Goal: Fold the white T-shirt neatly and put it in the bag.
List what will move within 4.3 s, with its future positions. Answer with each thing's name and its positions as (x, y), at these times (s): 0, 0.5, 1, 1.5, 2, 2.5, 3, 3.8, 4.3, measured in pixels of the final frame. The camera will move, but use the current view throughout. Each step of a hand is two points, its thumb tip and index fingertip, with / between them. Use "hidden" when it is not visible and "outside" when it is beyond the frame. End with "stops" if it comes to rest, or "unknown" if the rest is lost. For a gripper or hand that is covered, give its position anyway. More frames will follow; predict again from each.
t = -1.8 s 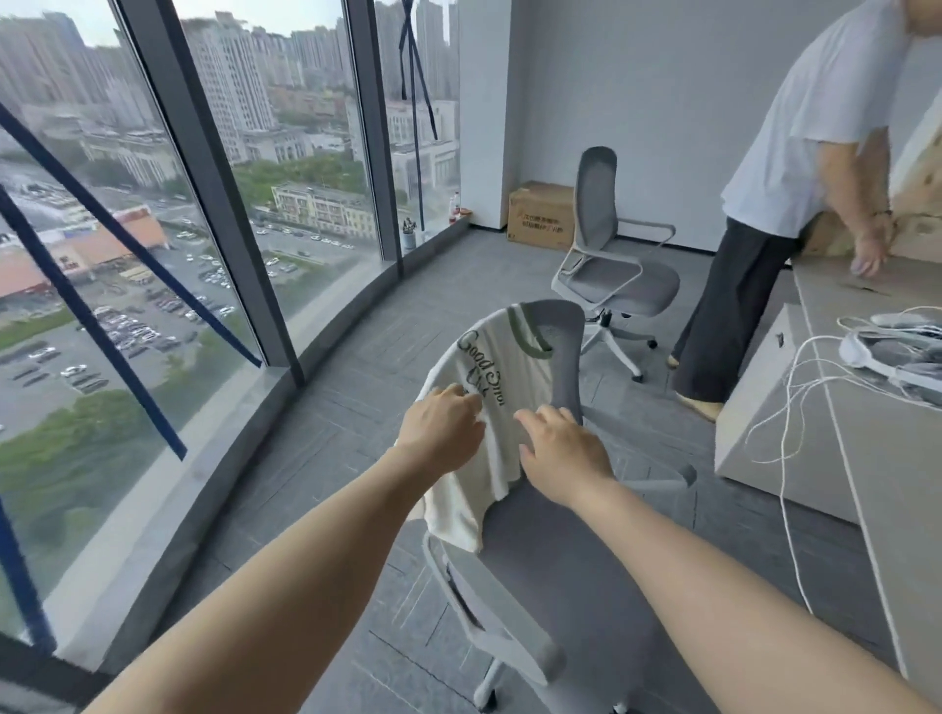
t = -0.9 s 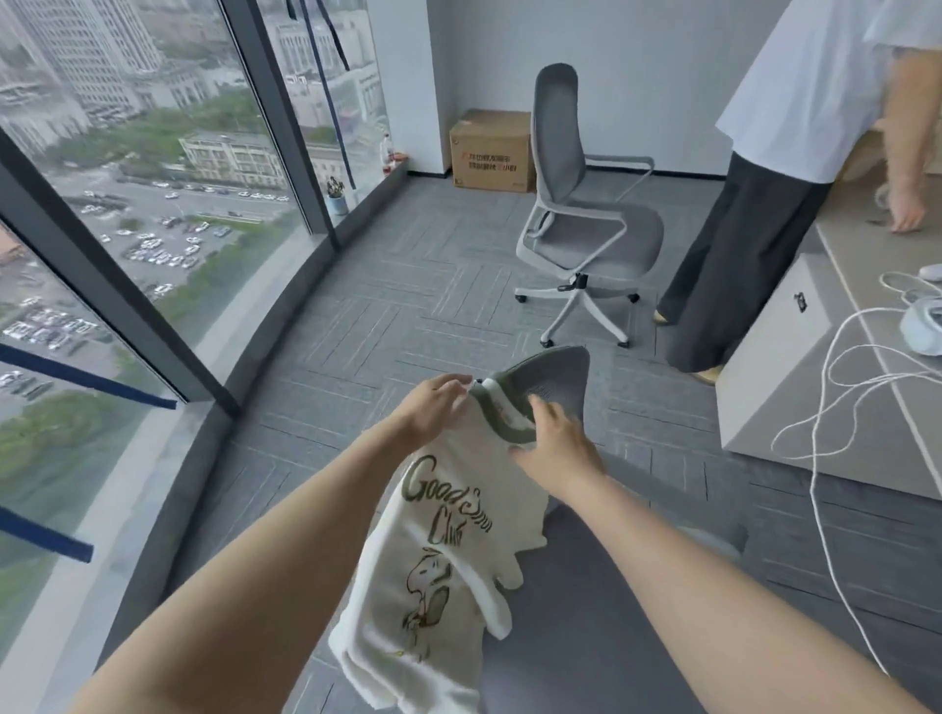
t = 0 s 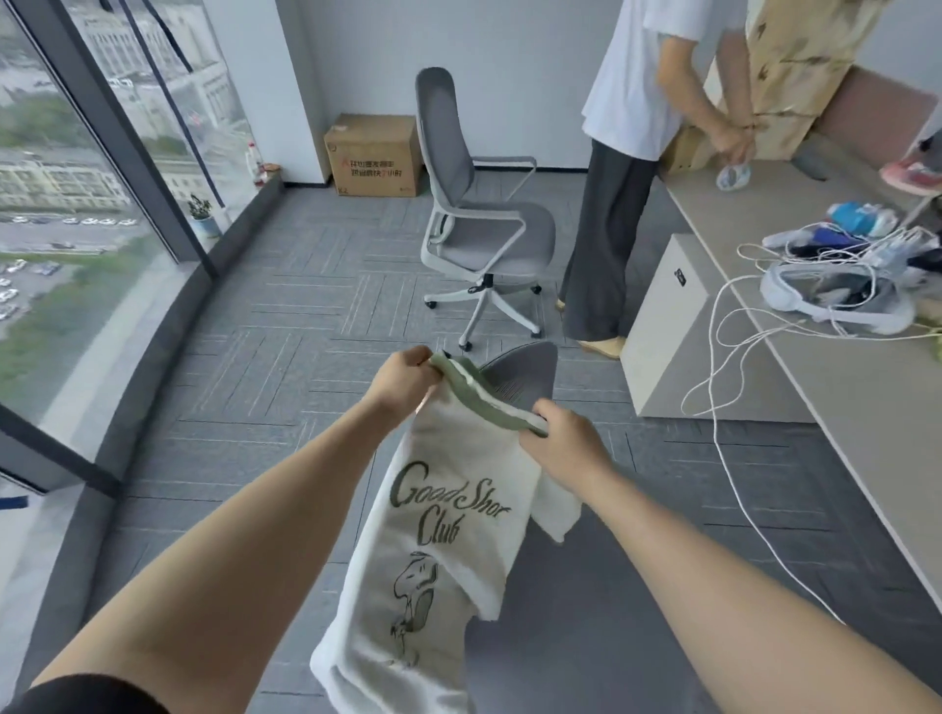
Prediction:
white T-shirt with green trim: (442, 530) (534, 500) outside outside outside outside outside outside outside
left hand: (436, 374)/(440, 379) (576, 322)/(573, 330) outside outside outside outside outside outside outside
right hand: (528, 436)/(541, 438) (667, 403)/(677, 407) outside outside outside outside outside outside outside

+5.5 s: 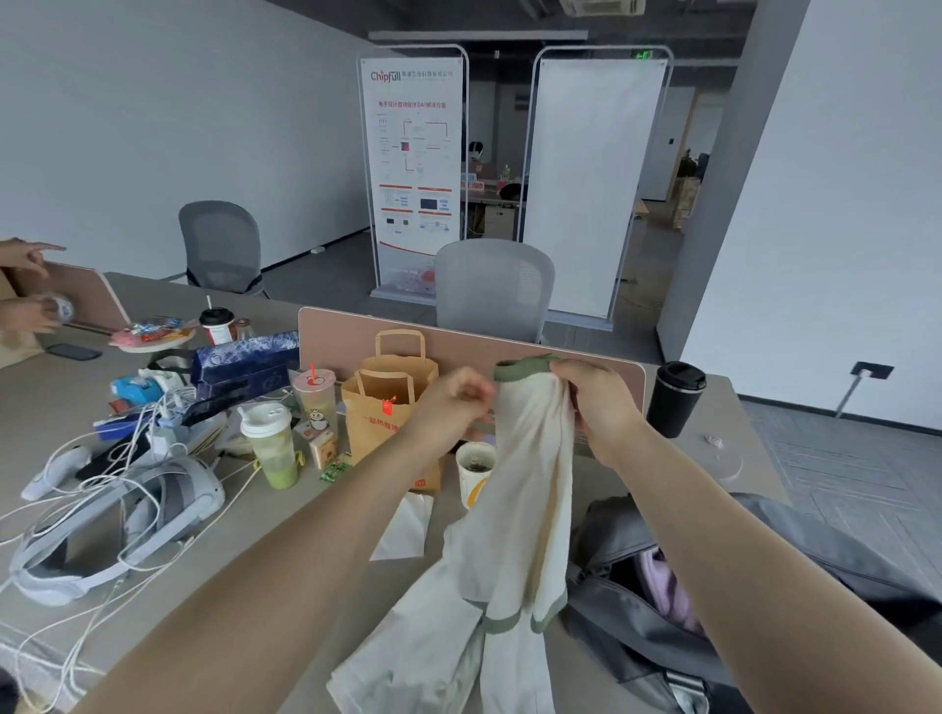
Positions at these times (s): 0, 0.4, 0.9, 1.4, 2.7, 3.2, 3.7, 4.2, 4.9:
white T-shirt with green trim: (500, 545) (532, 521) (548, 491) (583, 480) (472, 584) (419, 609) (431, 616) (411, 614) (376, 621)
left hand: (491, 404)/(499, 392) (540, 347)/(540, 346) (532, 401)/(528, 389) (523, 474)/(534, 462) (380, 519)/(365, 524) (375, 530)/(354, 529) (388, 532)/(374, 537) (327, 572)/(331, 567) (261, 591)/(251, 583)
right hand: (549, 365)/(537, 377) (562, 345)/(552, 346) (578, 310)/(567, 303) (671, 293)/(663, 291) (665, 494)/(653, 491) (566, 592)/(563, 589) (561, 592)/(566, 581) (472, 663)/(466, 651) (396, 658)/(393, 645)

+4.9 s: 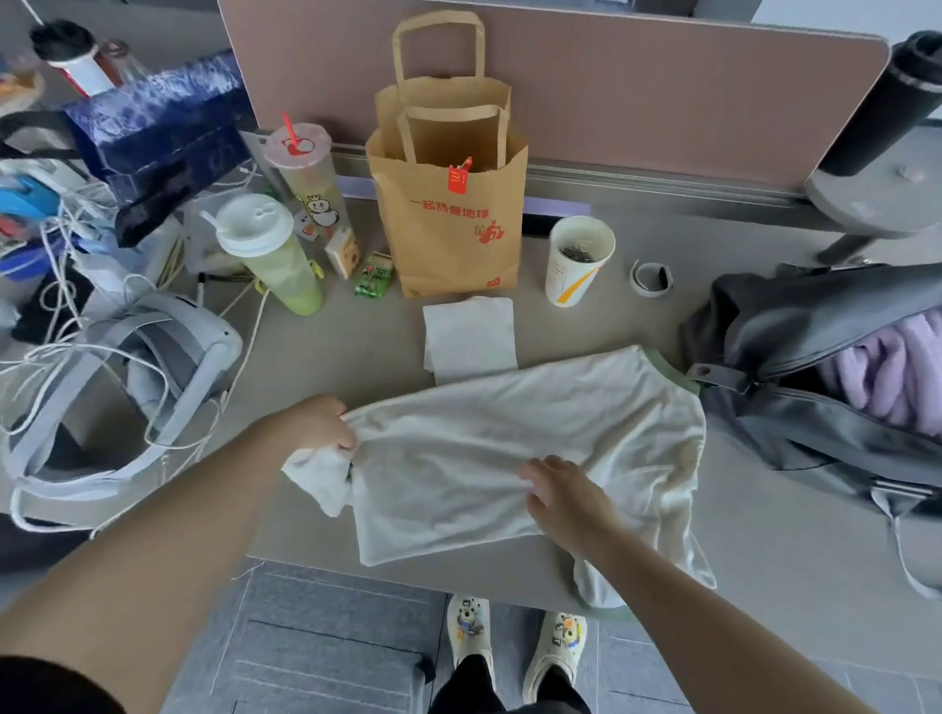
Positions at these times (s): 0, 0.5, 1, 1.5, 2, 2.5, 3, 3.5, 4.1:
white T-shirt with green trim: (500, 456) (496, 455) (511, 444) (508, 446) (495, 442) (490, 453) (478, 467) (480, 453) (478, 458)
left hand: (351, 449)/(334, 441) (314, 415)/(291, 421) (317, 437)/(334, 408) (337, 495)/(345, 478) (271, 472)/(267, 488) (340, 400)/(349, 380) (343, 394)/(334, 387) (496, 450)/(502, 441) (533, 530)/(565, 485)
right hand: (535, 488)/(522, 473) (515, 478)/(502, 478) (376, 438)/(363, 380) (351, 392)/(360, 391) (379, 442)/(363, 446) (527, 410)/(513, 383) (609, 377)/(602, 364) (639, 454)/(649, 434) (661, 533)/(663, 534)

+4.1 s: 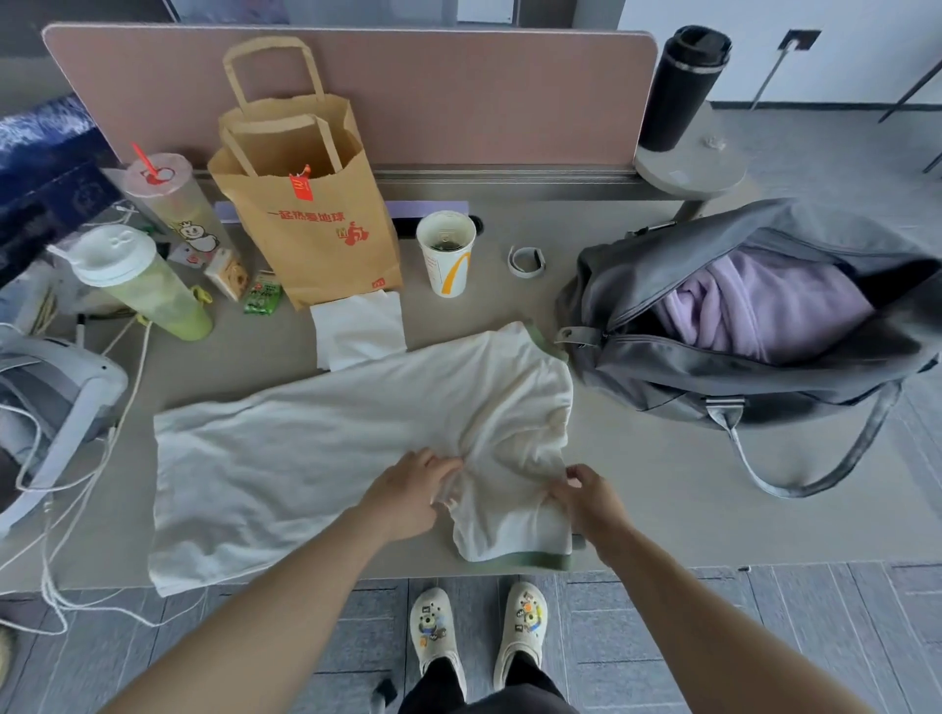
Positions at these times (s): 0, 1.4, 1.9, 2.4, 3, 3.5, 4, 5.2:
white T-shirt with green trim: (383, 449) (363, 442) (363, 443) (367, 437) (367, 437) (367, 437) (360, 444) (370, 449)
left hand: (433, 503)/(460, 457) (444, 407)/(426, 426) (415, 410)/(410, 419) (297, 443)/(314, 429) (226, 448)/(252, 423) (188, 444)/(209, 434) (170, 439)/(207, 433) (235, 429)/(240, 431)
right hand: (548, 483)/(552, 484) (519, 408)/(514, 390) (523, 386)/(509, 375) (423, 452)/(402, 439) (380, 459)/(368, 446) (313, 472)/(301, 467) (214, 509)/(221, 492) (278, 555)/(271, 565)

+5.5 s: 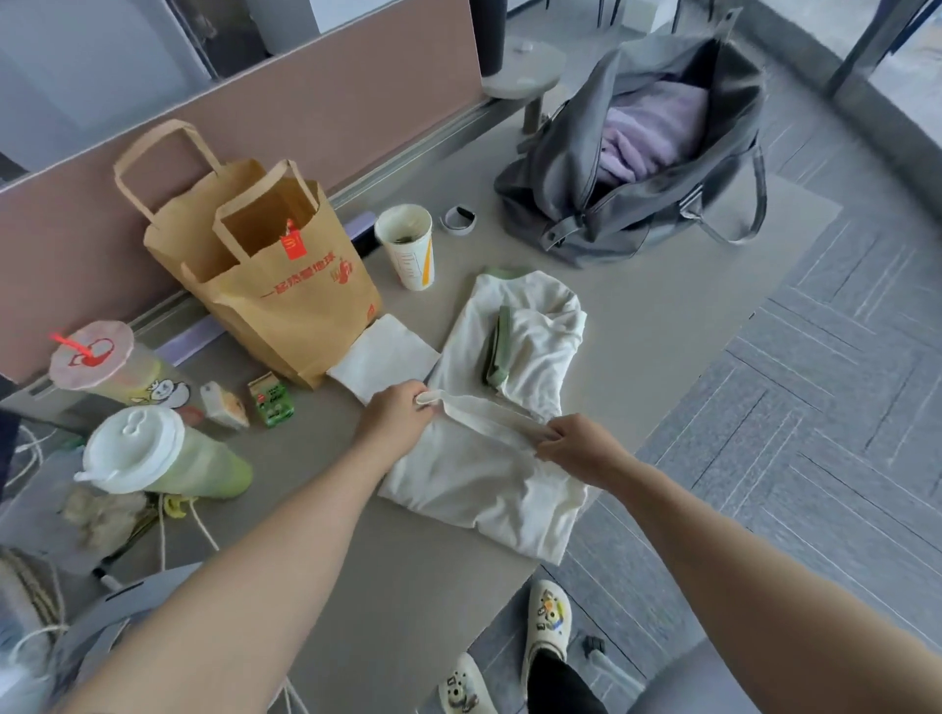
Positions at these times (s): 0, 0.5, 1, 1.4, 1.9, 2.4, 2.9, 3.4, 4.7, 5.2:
white T-shirt with green trim: (497, 412) (498, 411) (499, 399) (503, 418) (521, 378) (516, 373) (516, 376) (592, 253) (681, 114) (687, 102)
left hand: (439, 403)/(422, 416) (436, 433)/(436, 424) (394, 509)/(426, 480) (430, 502)/(415, 493) (468, 330)/(464, 336) (470, 310)/(459, 310) (480, 339)/(468, 335) (571, 202)/(558, 187) (670, 113)/(666, 83) (677, 103)/(662, 108)
right hand: (546, 455)/(556, 456) (522, 451)/(515, 446) (518, 524)/(512, 504) (554, 510)/(567, 521) (581, 342)/(588, 350) (566, 310)/(572, 304) (554, 349)/(559, 349) (662, 232)/(646, 223) (718, 107)/(727, 69) (723, 149)/(737, 149)

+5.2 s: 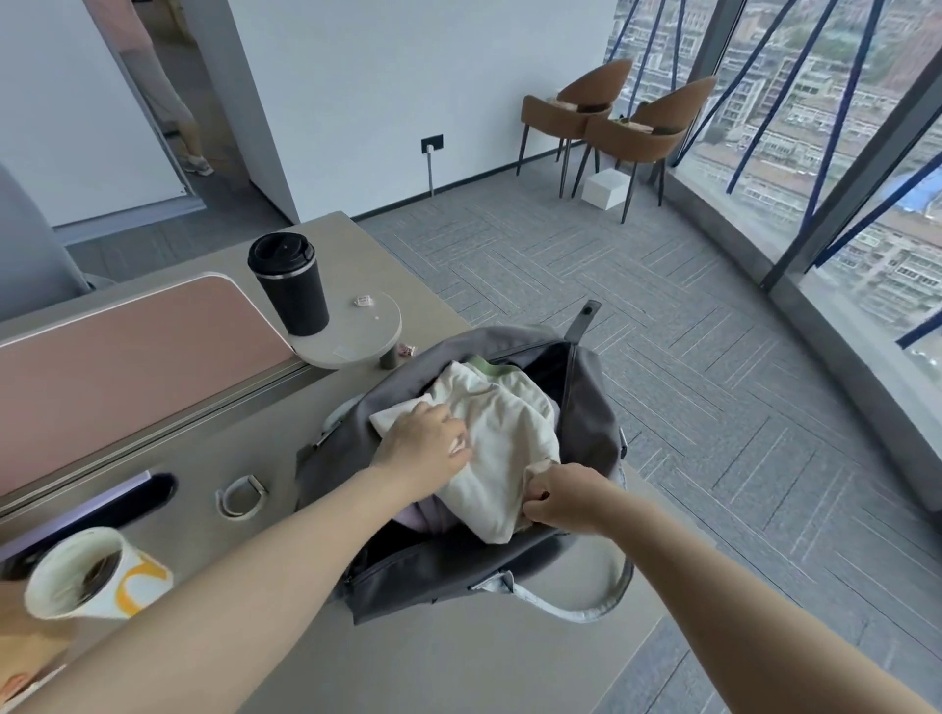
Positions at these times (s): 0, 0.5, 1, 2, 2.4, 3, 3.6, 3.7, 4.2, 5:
white T-shirt with green trim: (486, 446) (467, 426) stops
gray duffel bag: (464, 471) (462, 467) (458, 464) (471, 454) (470, 465) (480, 450) (478, 455) (479, 455) (478, 455) (470, 456)
left hand: (472, 447)/(463, 438) (450, 573)/(436, 557) (420, 519)/(415, 517) (337, 367)/(340, 382) (355, 483)/(368, 445) (317, 603)/(323, 598) (287, 607)/(304, 604) (285, 607)/(300, 603) (288, 576)/(296, 589) (245, 614)/(239, 637)
right hand: (529, 510)/(544, 516) (522, 536)/(520, 507) (535, 474)/(548, 462) (466, 461)/(461, 455) (470, 448)/(481, 440) (345, 547)/(355, 558) (302, 578)/(306, 564) (303, 576)/(305, 566) (324, 562)/(316, 570) (387, 474)/(363, 482)

